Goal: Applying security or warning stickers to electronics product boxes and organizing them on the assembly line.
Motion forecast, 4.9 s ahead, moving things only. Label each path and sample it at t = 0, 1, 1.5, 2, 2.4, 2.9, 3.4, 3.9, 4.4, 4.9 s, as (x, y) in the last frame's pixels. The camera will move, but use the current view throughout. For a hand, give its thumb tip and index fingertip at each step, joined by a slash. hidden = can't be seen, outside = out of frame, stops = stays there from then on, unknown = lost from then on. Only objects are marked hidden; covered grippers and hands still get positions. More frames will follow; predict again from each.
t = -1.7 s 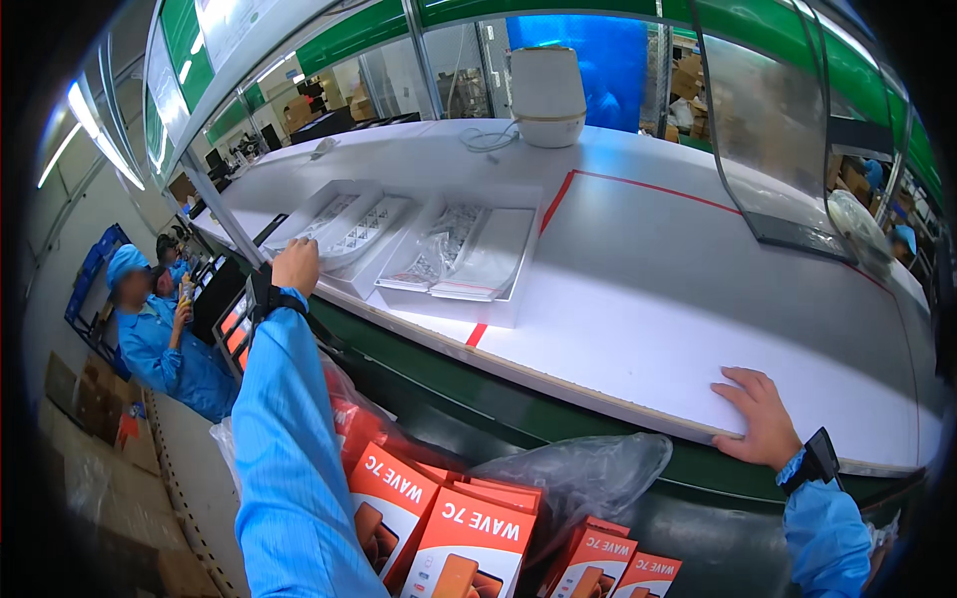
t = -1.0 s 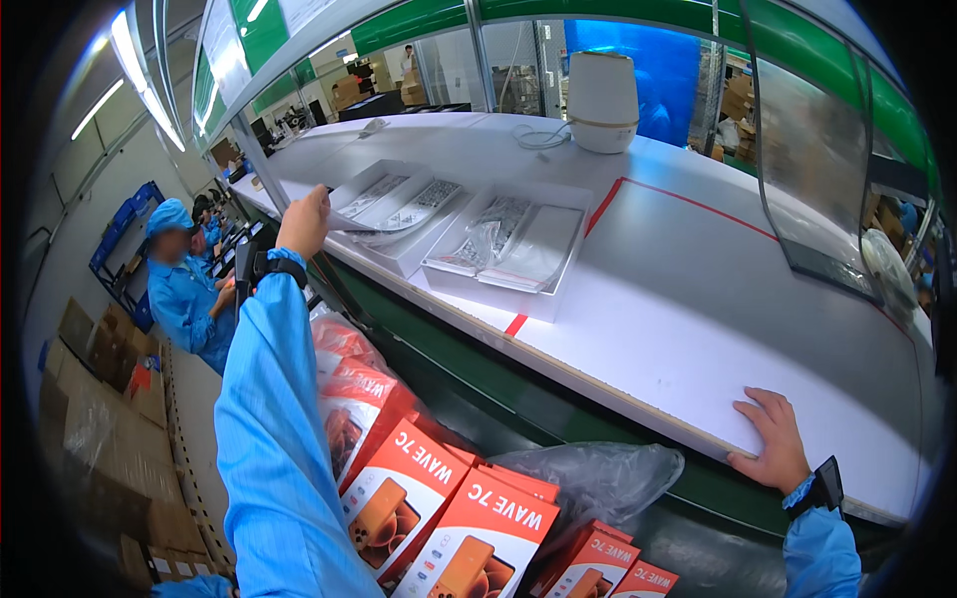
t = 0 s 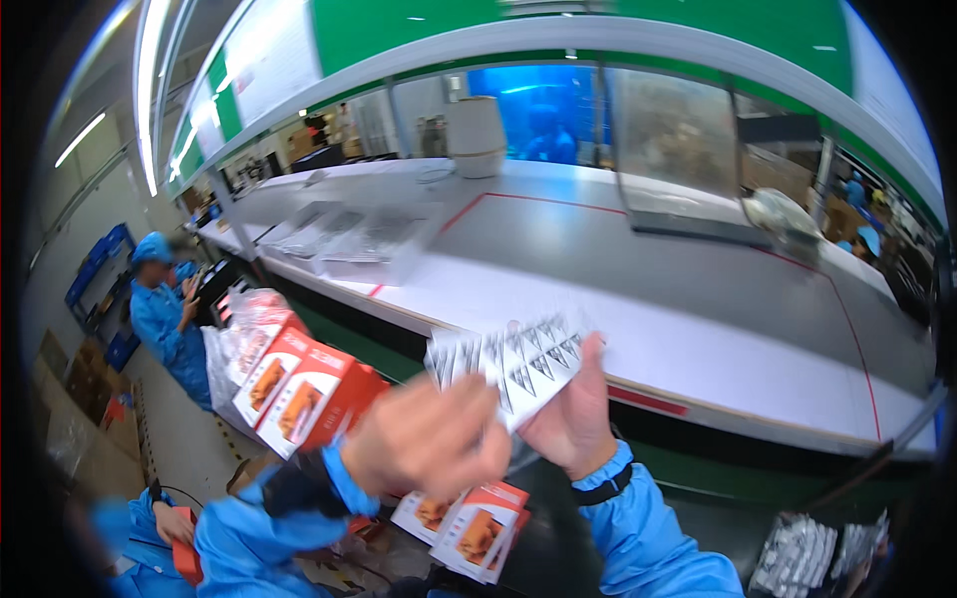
white sheet of triangular stickers: (505, 363) (633, 545) (644, 537) (632, 538) (631, 539) (629, 538) (659, 470) (630, 435) (550, 419) (547, 400)
left hand: (473, 417)/(478, 413) (597, 521)/(594, 512) (640, 502)/(639, 492) (627, 503)/(623, 494) (623, 505)/(618, 495) (623, 504)/(619, 495) (652, 520)/(649, 512) (637, 486)/(633, 481) (568, 457)/(569, 438) (552, 455)/(560, 445)
right hand: (572, 336)/(513, 334) (642, 573)/(616, 564) (705, 527)/(698, 507) (669, 541)/(660, 534) (669, 540)/(658, 534) (666, 540)/(655, 531) (682, 488)/(673, 473) (661, 461)/(653, 448) (596, 475)/(590, 442) (583, 473)/(582, 439)

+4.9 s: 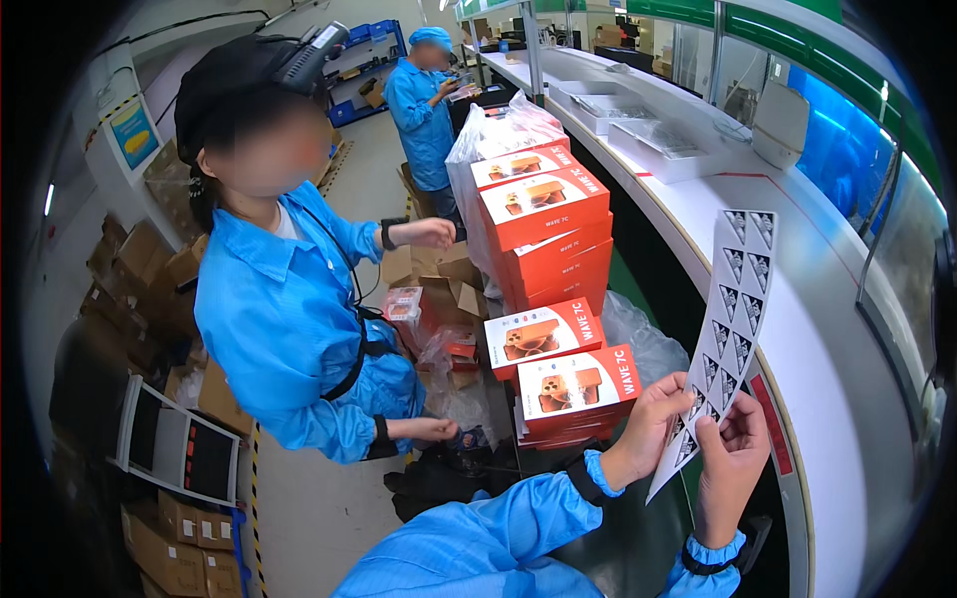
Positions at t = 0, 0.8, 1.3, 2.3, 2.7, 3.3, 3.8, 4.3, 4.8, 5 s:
white sheet of triangular stickers: (727, 341) (722, 344) (768, 332) (736, 501) (651, 568) (640, 584) outside (680, 593) outside outside
narrow sheet of densely printed labels: hidden hidden (754, 273) (805, 358) stops
left hand: (691, 390)/(702, 388) (690, 393)/(700, 389) (731, 368)/(732, 364) (694, 543)/(718, 505) (591, 566)/(600, 558) (606, 562)/(609, 555) outside/(677, 578) outside/(671, 558) outside/(678, 590) outside/(667, 592)
right hand: (705, 417)/(725, 392) (703, 420)/(725, 393) (776, 382)/(788, 370) (717, 545)/(727, 530) (692, 570)/(699, 557) outside outside outside outside outside

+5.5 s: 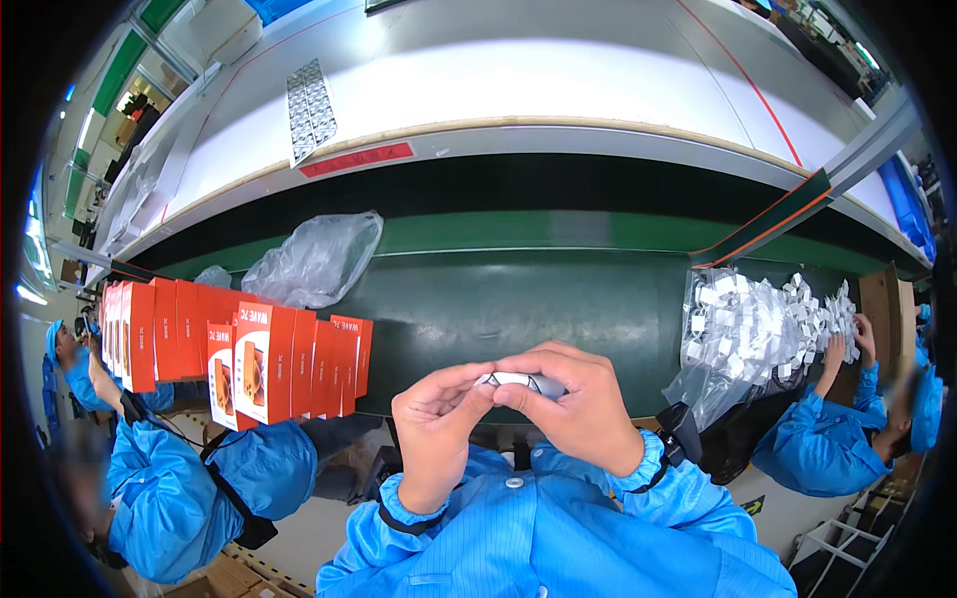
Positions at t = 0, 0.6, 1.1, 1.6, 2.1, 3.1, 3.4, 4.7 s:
white sheet of triangular stickers: (519, 386) (497, 408) (510, 423) (360, 499) hidden hidden hidden (375, 453)
orange and white WAVE 7C phone box: (253, 363) (253, 363) (253, 363) (253, 363) (338, 384) (393, 399) (447, 399) (478, 362)
orange and white WAVE 7C phone box: (221, 375) (221, 375) (221, 375) (221, 375) (293, 402) (317, 441) (361, 441) (382, 409)
double stack of orange phone boxes: (321, 366) (321, 366) (321, 366) (321, 366) (340, 375) (369, 371) (413, 365) (429, 405)
black and white triangular sticker: hidden hidden hidden (377, 278) hidden hidden hidden (453, 447)
left hand: (490, 388)/(488, 364) (480, 360)/(489, 351) (484, 429)/(487, 420) (337, 518)/(322, 499) (312, 426)/(316, 414) (313, 442)/(320, 429) (344, 395)/(354, 384) (353, 459)/(355, 452)
right hand: (504, 393)/(504, 368) (517, 379)/(519, 370) (571, 386)/(572, 371) (391, 281)/(388, 274) (407, 370)/(396, 377) (456, 354)/(463, 334) (501, 356)/(512, 333) (467, 439)/(457, 413)

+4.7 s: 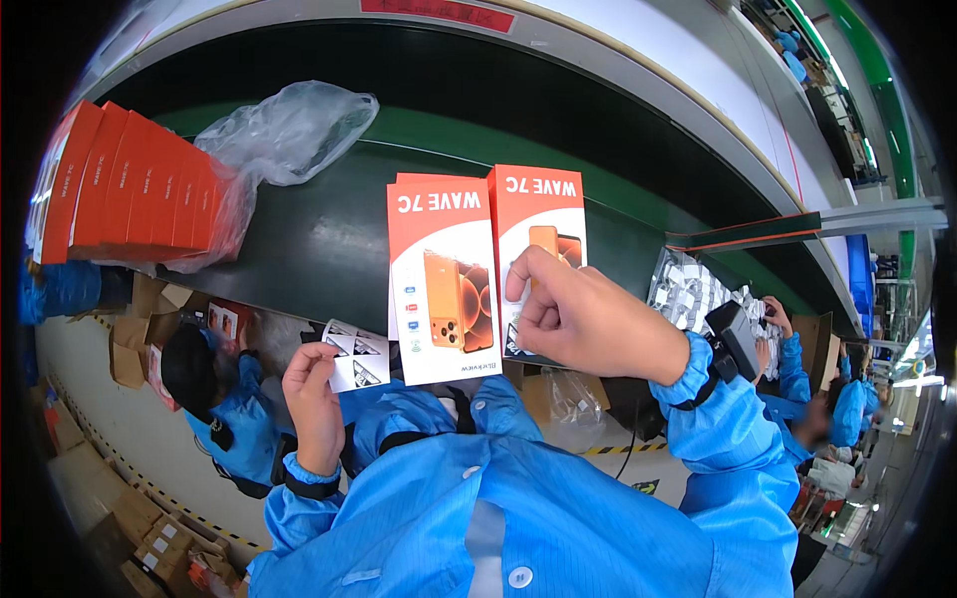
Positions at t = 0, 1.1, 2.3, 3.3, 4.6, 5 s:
white sheet of triangular stickers: (356, 356) (351, 353) (388, 389) hidden (484, 420) (521, 448)
left hand: (326, 362)/(331, 352) (321, 362)/(326, 352) (360, 403)/(367, 395) (469, 404)/(487, 304) (461, 421)/(474, 331) (480, 450)/(472, 423)
right hand: (529, 331)/(530, 298) (523, 332)/(525, 316) (526, 340)/(523, 318) (525, 339)/(541, 314) (523, 329)/(525, 280) (550, 488)/(555, 439)

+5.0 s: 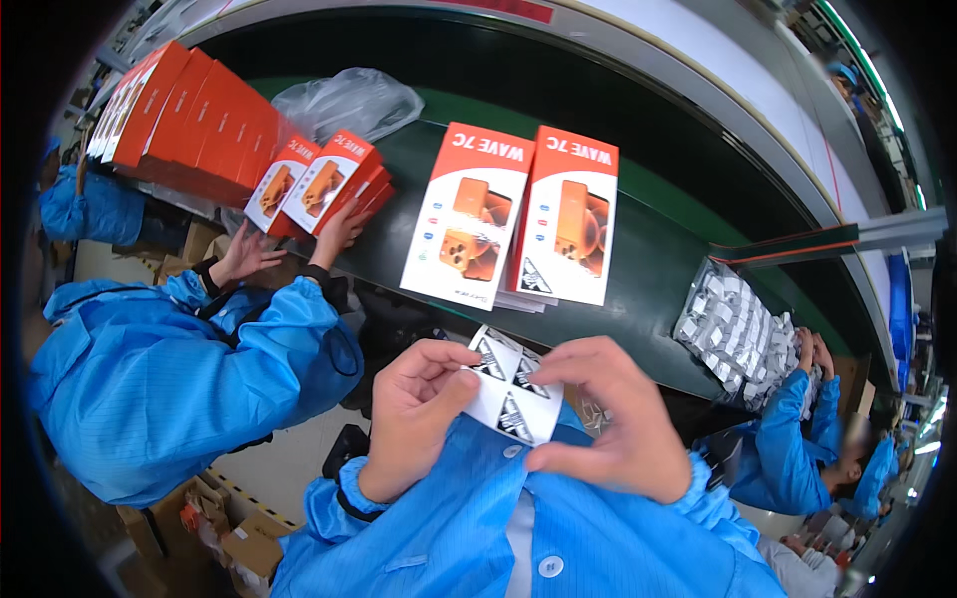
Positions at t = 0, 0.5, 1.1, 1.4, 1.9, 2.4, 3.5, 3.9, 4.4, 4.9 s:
white sheet of triangular stickers: (513, 386) (560, 408) (505, 369) (473, 382) (447, 316) (445, 312) (441, 313) (431, 326) (522, 277) (586, 243)
orange and white WAVE 7C phone box: (568, 217) (568, 217) (568, 217) (568, 217) (568, 217) (568, 217) (568, 217) (568, 217) (560, 213) (679, 301)
orange and white WAVE 7C phone box: (468, 217) (468, 217) (468, 217) (468, 217) (468, 217) (468, 217) (468, 217) (468, 217) (489, 211) (659, 281)
left hand: (472, 384)/(471, 357) (557, 422)/(560, 388) (522, 401)/(525, 381) (463, 369)/(479, 360) (443, 297)/(441, 298) (449, 292)/(446, 292) (433, 269)/(440, 288) (423, 281)/(421, 296) (441, 269)/(411, 247) (630, 313)/(618, 292)
right hand: (535, 434)/(547, 375) (579, 429)/(582, 391) (558, 410)/(552, 386) (506, 387)/(502, 379) (452, 263)/(451, 253) (455, 266)/(453, 257) (442, 262)/(441, 224) (454, 233)/(466, 195) (563, 260)/(598, 207) (674, 322)/(683, 300)

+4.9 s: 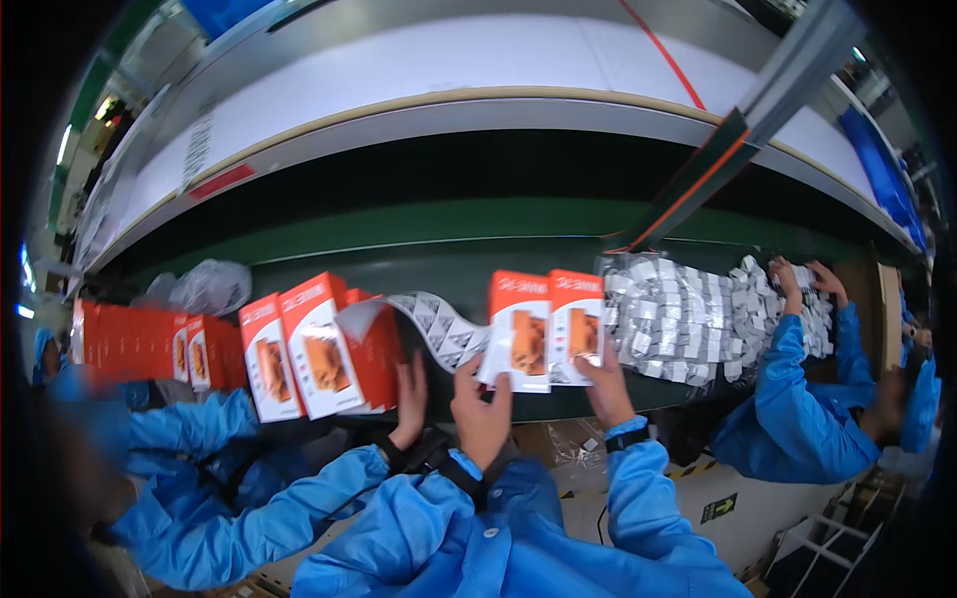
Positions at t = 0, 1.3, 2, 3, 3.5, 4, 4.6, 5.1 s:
white sheet of triangular stickers: (426, 323) (276, 107) (234, 117) (208, 135) (195, 144) stops
narrow sheet of densely printed labels: (197, 147) (171, 155) (143, 192) stops
orange and white WAVE 7C phone box: (576, 327) (422, 357) hidden (542, 340) (495, 356) (486, 345) (426, 301) (419, 310)
orange and white WAVE 7C phone box: (517, 330) hidden hidden (424, 326) (384, 306) stops
left hand: (498, 379)/(478, 361) (191, 182)/(187, 170) (243, 162)/(237, 137) (412, 349)/(386, 323) (447, 359)/(433, 317) (419, 352)/(428, 323) (375, 323)/(386, 307) (426, 320)/(446, 306)
right hand: (570, 360)/(582, 323) (288, 104)/(293, 53) (262, 146)/(253, 131) (538, 380)/(550, 334) (504, 356)/(511, 320) (488, 378)/(523, 340) (452, 320)/(497, 296) (451, 318)/(482, 290)

